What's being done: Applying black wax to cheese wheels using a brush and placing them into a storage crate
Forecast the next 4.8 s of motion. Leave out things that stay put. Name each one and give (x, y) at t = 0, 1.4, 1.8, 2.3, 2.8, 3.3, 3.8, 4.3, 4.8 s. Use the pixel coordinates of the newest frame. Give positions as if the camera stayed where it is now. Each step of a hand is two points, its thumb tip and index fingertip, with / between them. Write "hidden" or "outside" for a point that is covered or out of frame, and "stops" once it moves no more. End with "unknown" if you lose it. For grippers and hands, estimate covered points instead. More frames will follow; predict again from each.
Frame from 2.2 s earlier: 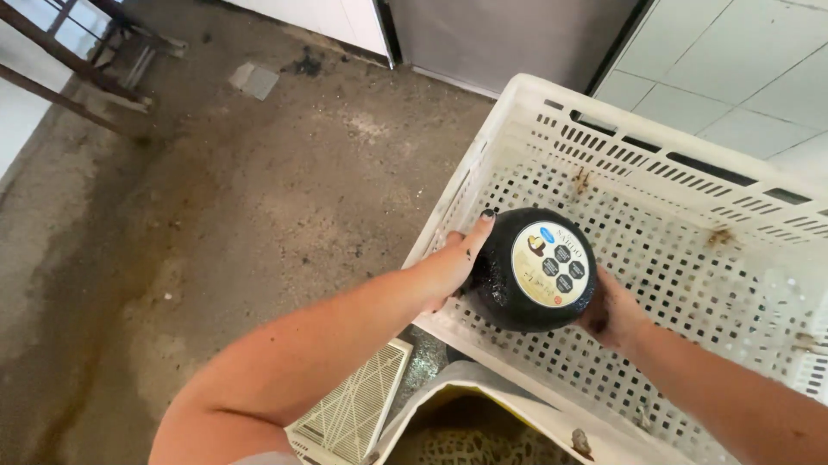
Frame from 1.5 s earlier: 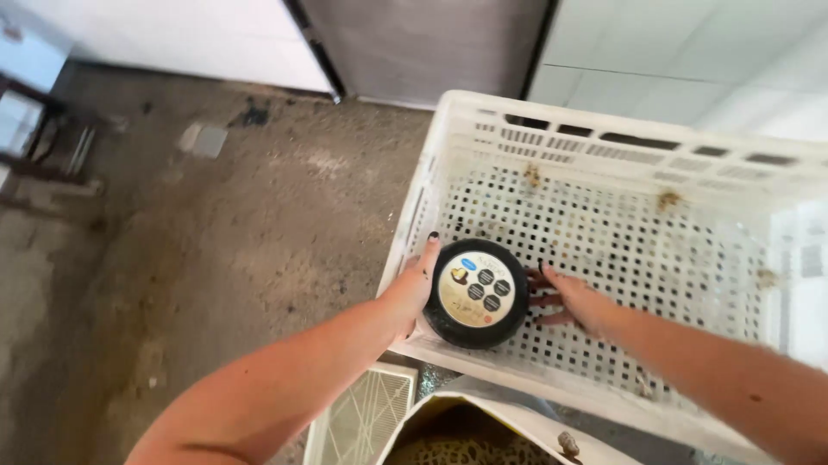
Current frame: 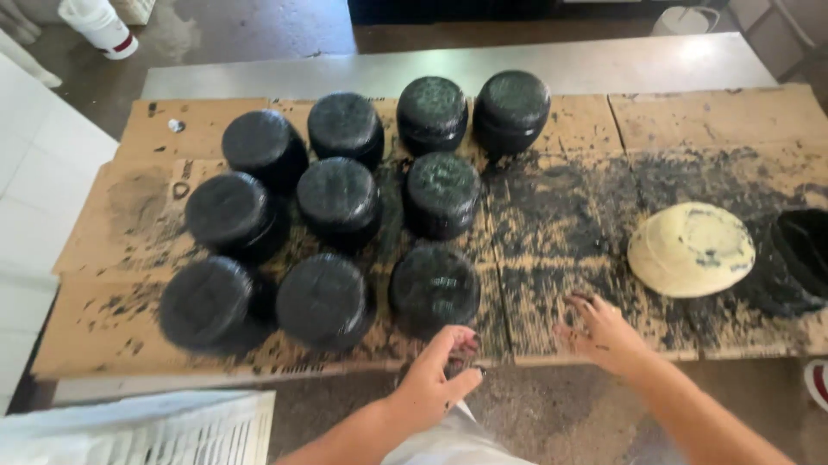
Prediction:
black waxed cheese wheel: (511, 110) (540, 180) (594, 190) (764, 201) stops
small paint roller with black handle: hidden hidden hidden hidden outside (818, 297) outside outside outside
left hand: (481, 364)/(477, 344) (500, 197)/(497, 211) (559, 212)/(529, 209) (715, 227)/(660, 211) (715, 234)/(659, 215) (591, 317)/(579, 289) (751, 327)/(728, 312) (756, 341)/(717, 323) (757, 275)/(680, 232)
right hand: (561, 327)/(564, 295) (588, 123)/(570, 157) (629, 153)/(610, 183) (825, 171)/(781, 175) outside (818, 339)/(824, 330) outside outside outside

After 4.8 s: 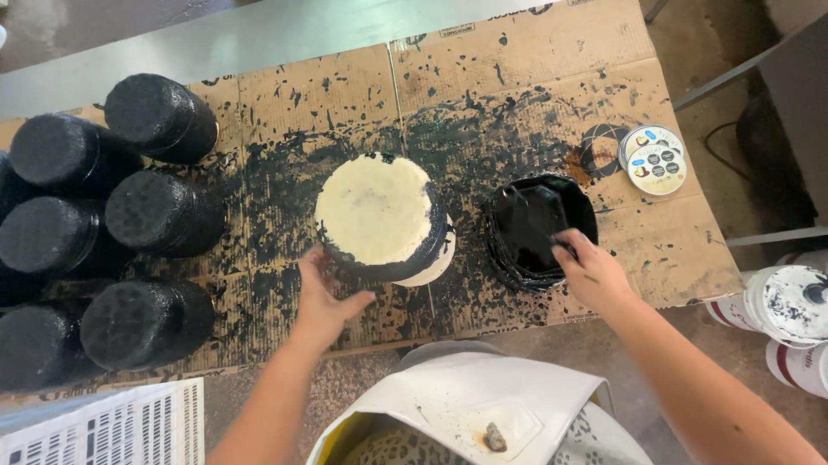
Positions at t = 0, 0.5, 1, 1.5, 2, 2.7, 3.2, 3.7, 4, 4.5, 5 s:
small paint roller with black handle: (541, 226) (562, 234) (537, 214) (398, 183) (377, 189) (414, 246) (365, 201) (393, 147) (368, 139) (458, 177) (457, 188)
left hand: (376, 298)/(320, 253) (361, 282)/(315, 209) (337, 358)/(306, 291) (278, 459)/(341, 361) (264, 407)/(308, 350) (281, 338)/(300, 307) (287, 302)/(299, 279) (291, 306)/(303, 286) (303, 302)/(315, 280) (312, 274)/(326, 243) (292, 208)/(336, 195)
right hand: (555, 255)/(554, 244) (588, 262)/(590, 253) (577, 260)/(564, 241) (460, 203)/(451, 189) (431, 216)/(429, 205) (461, 281)/(464, 264) (424, 216)/(425, 206) (460, 154)/(458, 149) (430, 135)/(426, 135) (515, 185)/(503, 187) (505, 220)/(499, 210)

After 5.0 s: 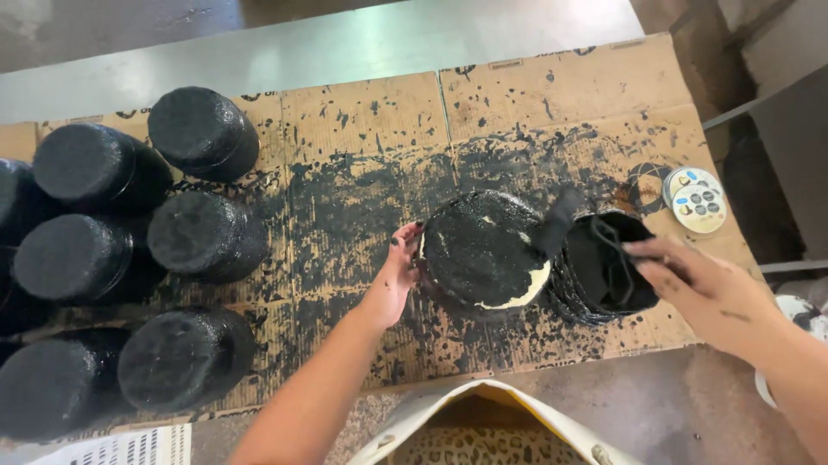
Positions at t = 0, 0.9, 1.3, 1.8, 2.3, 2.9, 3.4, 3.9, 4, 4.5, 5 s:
small paint roller with black handle: (589, 232) (485, 206) (480, 232) (445, 246) (536, 284) (547, 281) (577, 255) (579, 235) (582, 236) (580, 247) (598, 264)
left hand: (394, 243)/(423, 227) (397, 270)/(428, 246) (368, 299)/(399, 267) (353, 315)/(386, 298) (347, 306)/(380, 292) (368, 299)/(396, 287) (388, 296)/(407, 274) (394, 296)/(413, 273) stops
right hand: (643, 267)/(624, 254) (544, 231)/(530, 218) (523, 248)/(511, 224) (540, 269)/(484, 239) (599, 355)/(569, 300) (598, 331)/(584, 296) (627, 304)/(614, 280) (616, 279)/(608, 264) (618, 282)/(607, 266) (620, 305)/(612, 286) (628, 319)/(617, 302)

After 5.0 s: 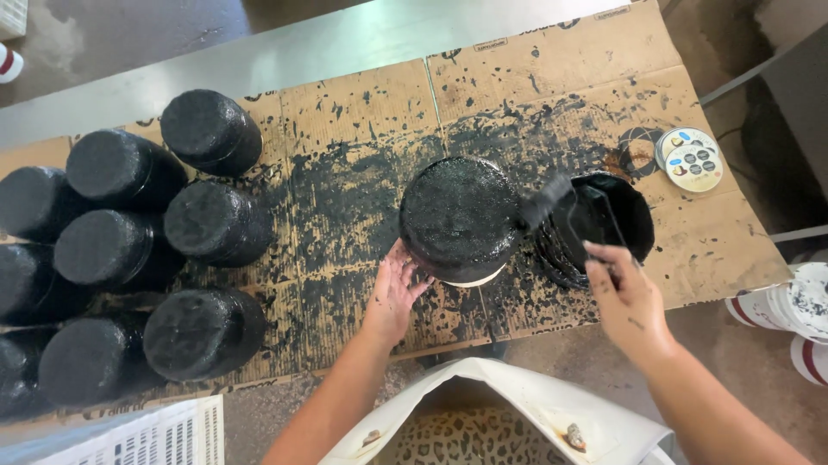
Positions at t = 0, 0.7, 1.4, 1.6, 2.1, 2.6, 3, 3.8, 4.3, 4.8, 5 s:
small paint roller with black handle: (569, 217) (556, 229) (531, 239) (499, 225) (579, 211) (570, 207) (582, 203) (532, 157) (542, 223) (515, 222) (535, 244)
left hand: (382, 263)/(401, 244) (383, 265)/(403, 246) (378, 261)/(401, 241) (375, 260)/(401, 239) (371, 260)/(403, 238) (375, 260)/(405, 240) (372, 259)/(392, 243) (385, 249)/(407, 230) (375, 178)/(419, 184) (362, 237)/(399, 223) (368, 243)/(407, 226)
right hand: (599, 267)/(589, 253) (591, 285)/(586, 266) (569, 288)/(563, 266) (532, 278)/(517, 246) (617, 263)/(607, 241) (607, 255)/(600, 238) (619, 243)/(611, 227) (546, 195)/(538, 189) (578, 259)/(566, 250) (554, 260)/(547, 249) (571, 280)/(557, 271)

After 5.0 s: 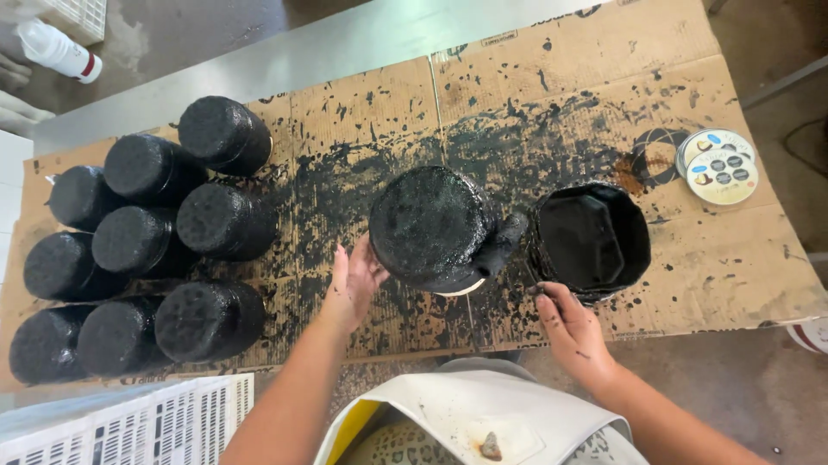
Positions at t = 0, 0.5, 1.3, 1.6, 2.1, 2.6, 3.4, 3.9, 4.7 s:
small paint roller with black handle: (517, 256) (519, 225) (508, 258) (534, 277) (524, 279) (519, 282) (615, 294) (602, 311) (602, 311)
round printed cheese label: (722, 176) (722, 176) (722, 176) (722, 176) (722, 176) (722, 176) (722, 176) (722, 176) (694, 146)
left hand: (338, 250)/(383, 233) (339, 249)/(382, 228) (340, 270)/(371, 244) (322, 289)/(358, 265) (327, 298)/(355, 280) (336, 291)/(361, 280) (416, 325)/(424, 316) (432, 353)/(430, 337) (448, 365)/(442, 346)
right hand: (543, 298)/(532, 287) (545, 257)/(534, 250) (531, 307)/(531, 284) (557, 322)/(555, 300) (540, 330)/(543, 309) (542, 331)/(549, 310) (627, 325)/(635, 311) (698, 211)/(721, 194) (693, 149)/(704, 151)

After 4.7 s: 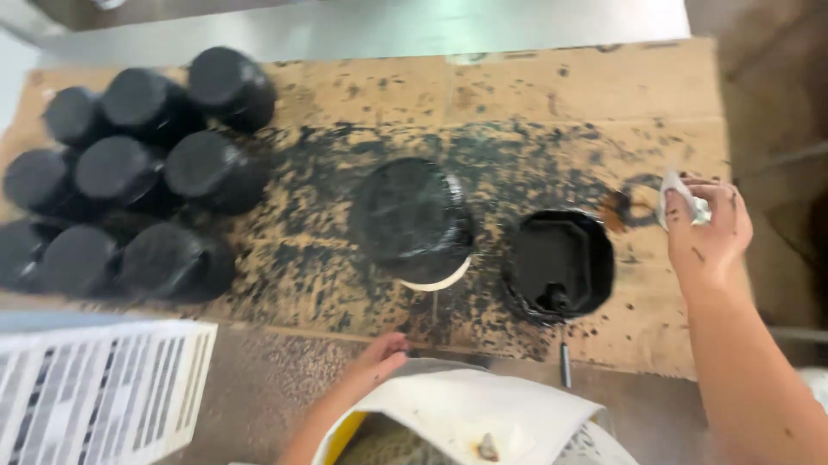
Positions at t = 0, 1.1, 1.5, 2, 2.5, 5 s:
black waxed cheese wheel: (413, 221) (413, 221) (413, 221) (413, 221) (413, 221) (43, 337)
round printed cheese label: (677, 194) (412, 204) (421, 203) (418, 204) (397, 204) (15, 335)
left hand: (405, 356)/(404, 337) (344, 341)/(353, 331) (323, 329)/(335, 321) (314, 321)/(328, 313) (311, 270)/(329, 259) outside/(8, 346)
right hand: (675, 196)/(685, 200) (432, 226)/(405, 199) (418, 228)/(414, 212) (413, 231)/(413, 246) (426, 198)/(429, 167) unknown

